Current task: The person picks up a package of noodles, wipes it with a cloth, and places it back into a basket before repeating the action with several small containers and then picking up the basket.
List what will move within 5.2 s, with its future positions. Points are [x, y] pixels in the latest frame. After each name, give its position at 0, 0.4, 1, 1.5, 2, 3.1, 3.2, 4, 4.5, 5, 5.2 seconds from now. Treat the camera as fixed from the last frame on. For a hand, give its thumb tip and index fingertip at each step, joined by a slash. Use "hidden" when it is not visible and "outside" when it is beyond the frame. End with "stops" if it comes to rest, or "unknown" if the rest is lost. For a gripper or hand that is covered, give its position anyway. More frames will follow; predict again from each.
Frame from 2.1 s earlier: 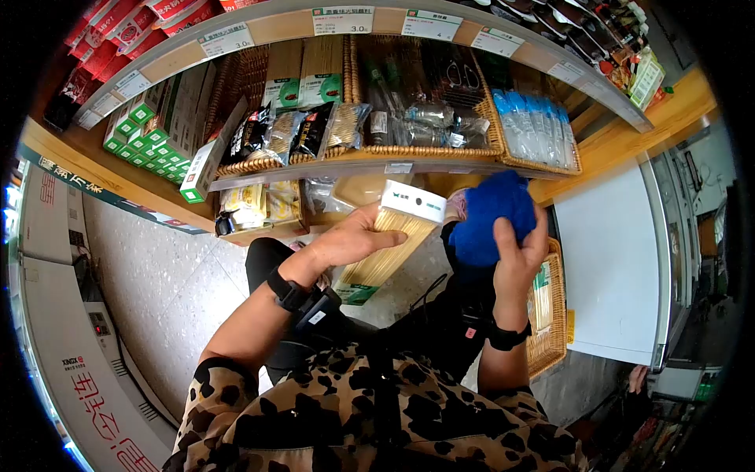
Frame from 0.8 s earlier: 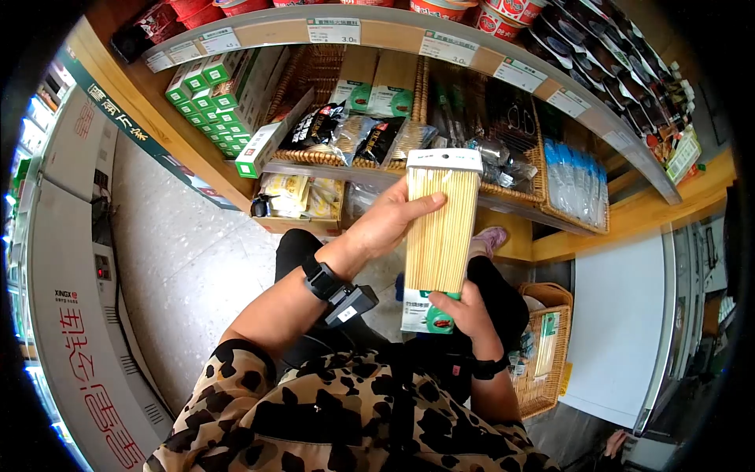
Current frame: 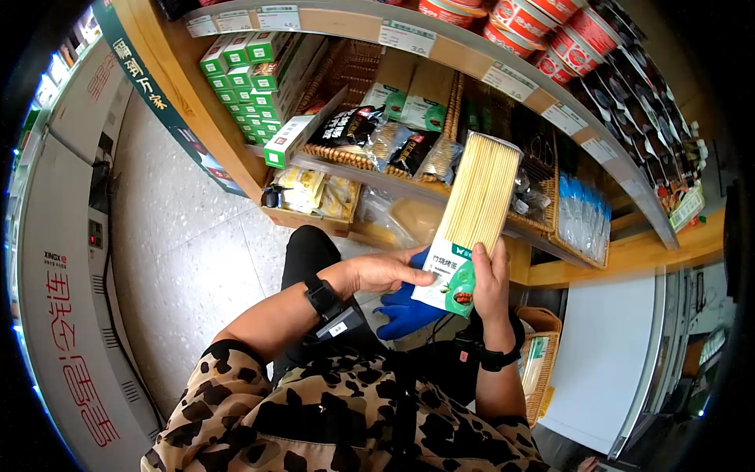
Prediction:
blue cloth: [408, 307] [364, 265] [327, 259] [320, 255] [322, 255] [346, 272] [350, 274] [360, 277] [362, 275] [464, 279] [528, 271]
pack of bamboo skewers with green label: [473, 222] [488, 180] [416, 77] [394, 84] [384, 86] [396, 83] stops
pack of bamboo skewers with green label: [533, 363] [533, 363] [533, 363] [533, 363] [533, 363] [533, 363] [533, 363] [533, 363] [535, 365] [567, 341] [552, 312]
left hand: [434, 275]/[448, 253] [363, 259]/[377, 248] [322, 247]/[331, 243] [314, 245]/[324, 240] [316, 244]/[326, 240] [343, 252]/[348, 254] [344, 254]/[348, 257] [360, 265]/[356, 269] [363, 264]/[358, 266] [471, 267]/[468, 255] [525, 272]/[529, 252]
right hand: [481, 244]/[477, 234] [503, 190]/[495, 180] [426, 75]/[424, 77] [401, 86]/[406, 77] [390, 98]/[392, 89] [551, 399]/[549, 399] [539, 399]/[538, 399] [534, 382]/[524, 379] [538, 381]/[537, 378] [583, 361]/[581, 354] [579, 324]/[574, 312]

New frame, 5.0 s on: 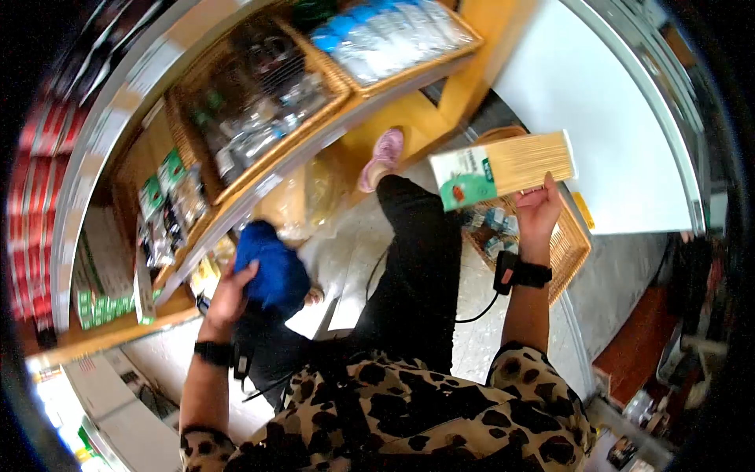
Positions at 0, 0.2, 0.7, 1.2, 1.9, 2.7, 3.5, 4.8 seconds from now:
blue cloth: [271, 270] [256, 235] [220, 252] [186, 250] [249, 258] [223, 287] [202, 293] [157, 299]
pack of bamboo skewers with green label: [504, 169] [414, 180] [272, 239] [265, 260] [294, 163] [272, 186] [227, 239] [211, 288]
left hand: [256, 263]/[258, 247] [245, 248]/[242, 216] [238, 267]/[188, 221] [168, 234]/[159, 212] [261, 287]/[234, 250] [205, 270]/[218, 247] [190, 284]/[212, 250] [149, 286]/[150, 268]
right hand: [548, 175]/[538, 169] [455, 166]/[439, 153] [260, 244]/[250, 212] [245, 283]/[243, 245] [293, 152]/[286, 120] [252, 230]/[255, 174] [242, 288]/[238, 248] [272, 303]/[279, 289]

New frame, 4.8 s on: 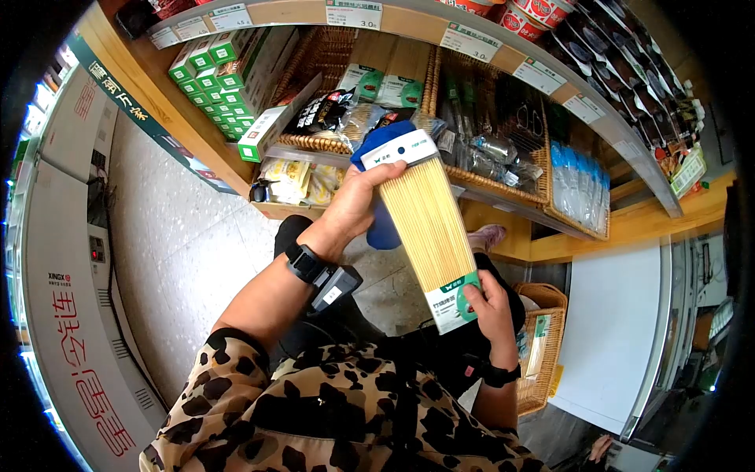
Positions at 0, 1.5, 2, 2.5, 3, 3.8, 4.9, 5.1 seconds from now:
blue cloth: [380, 177] [303, 245] [305, 243] [306, 247] [325, 252] [353, 261] [358, 267] [359, 269]
pack of bamboo skewers with green label: [425, 227] [416, 63] [403, 75] [409, 73] stops
left hand: [403, 165]/[408, 152] [294, 220]/[306, 224] [295, 219]/[307, 223] [299, 221]/[311, 226] [315, 230]/[329, 233] [352, 247]/[354, 245] [357, 249]/[361, 252] [358, 248]/[361, 253]
right hand: [466, 286]/[464, 278] [428, 67]/[426, 72] [410, 93]/[419, 77] [450, 97]/[454, 92] [589, 302]/[587, 299] [535, 368]/[527, 371] [531, 375]/[528, 374] [535, 377]/[533, 373]

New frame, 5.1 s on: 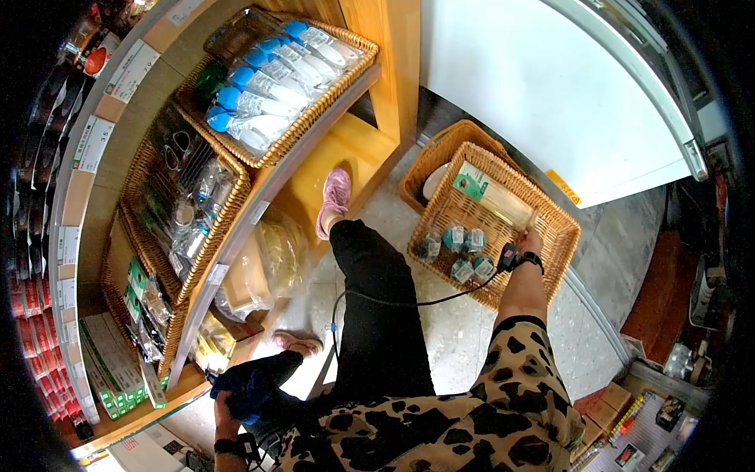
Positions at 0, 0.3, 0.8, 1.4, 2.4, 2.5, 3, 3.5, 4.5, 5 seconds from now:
blue cloth: [245, 393] [244, 393] [228, 395] [203, 411] [177, 381] [165, 375] [143, 371] [167, 424] [216, 430] [202, 418]
pack of bamboo skewers with green label: [494, 196] [498, 197] [487, 169] [219, 326] [186, 315] [183, 327] [202, 358] [179, 350] [185, 320] [168, 317]
left hand: [226, 389]/[236, 384] [229, 391]/[235, 383] [207, 385]/[214, 367] [194, 401]/[190, 377] [196, 397]/[170, 382] [183, 389]/[155, 371] [115, 355]/[115, 340] [120, 411]/[140, 359] [197, 419]/[208, 391] [185, 404]/[183, 380]
right hand: [531, 225]/[524, 226] [529, 224]/[525, 224] [551, 189]/[549, 180] [175, 313]/[175, 295] [174, 357]/[169, 350] [162, 377]/[160, 354] [213, 420]/[197, 393] [186, 400]/[193, 388] [136, 355]/[140, 332] [184, 394]/[177, 371]

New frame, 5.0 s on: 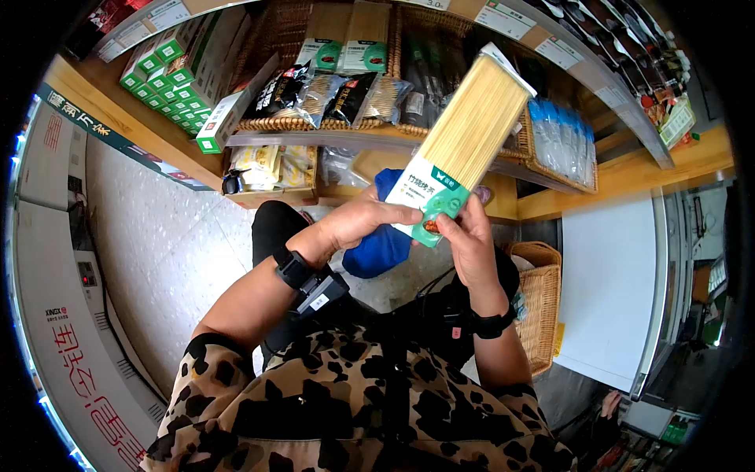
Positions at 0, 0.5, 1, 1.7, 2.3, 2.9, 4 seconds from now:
blue cloth: [380, 240] [325, 220] [284, 238] [273, 232] [271, 231] [269, 229] [289, 237]
pack of bamboo skewers with green label: [461, 147] [455, 124] [343, 29] [325, 36] [314, 38] [317, 45] [325, 38]
left hand: [422, 217]/[431, 197] [339, 189]/[349, 194] [276, 207]/[287, 211] [264, 205]/[276, 209] [263, 204]/[276, 207] [259, 203]/[273, 205] [278, 201]/[295, 207]
right hand: [445, 212]/[446, 188] [455, 176]/[453, 157] [362, 43]/[358, 44] [332, 41]/[336, 40] [324, 45]/[334, 31] [299, 41]/[304, 34] [406, 186]/[407, 189]

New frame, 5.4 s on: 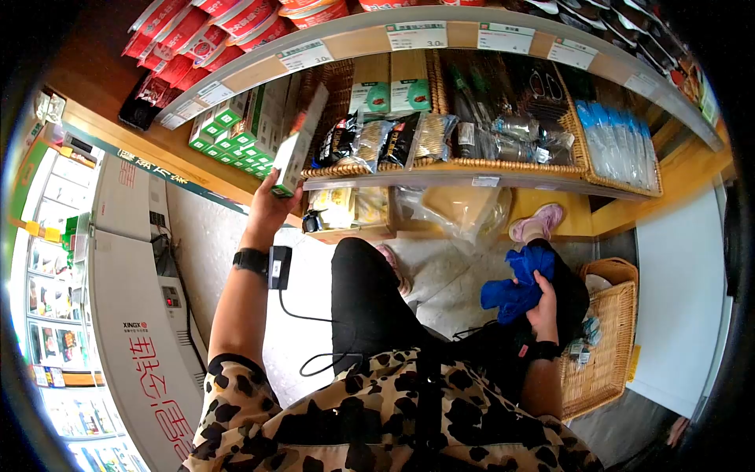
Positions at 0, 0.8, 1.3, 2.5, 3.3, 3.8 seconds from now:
blue cloth: [519, 283] [523, 282] [523, 282] [492, 253] [422, 278] [448, 273]
long green and white box: [300, 142] [388, 94] [395, 78] [418, 81] stops
small clear toothpick container with teal label: hidden [585, 356] [585, 356] [585, 356] [585, 353] [619, 357]
left hand: [272, 169]/[287, 168] [376, 109]/[387, 116] [388, 83]/[394, 90] [491, 255]/[487, 229] [417, 261]/[424, 262] [447, 261]/[452, 258]
right hand: [538, 271]/[528, 268] [541, 271]/[534, 265] [540, 270]/[533, 262] [519, 252]/[503, 236] [572, 354]/[593, 349] [621, 367]/[620, 358]

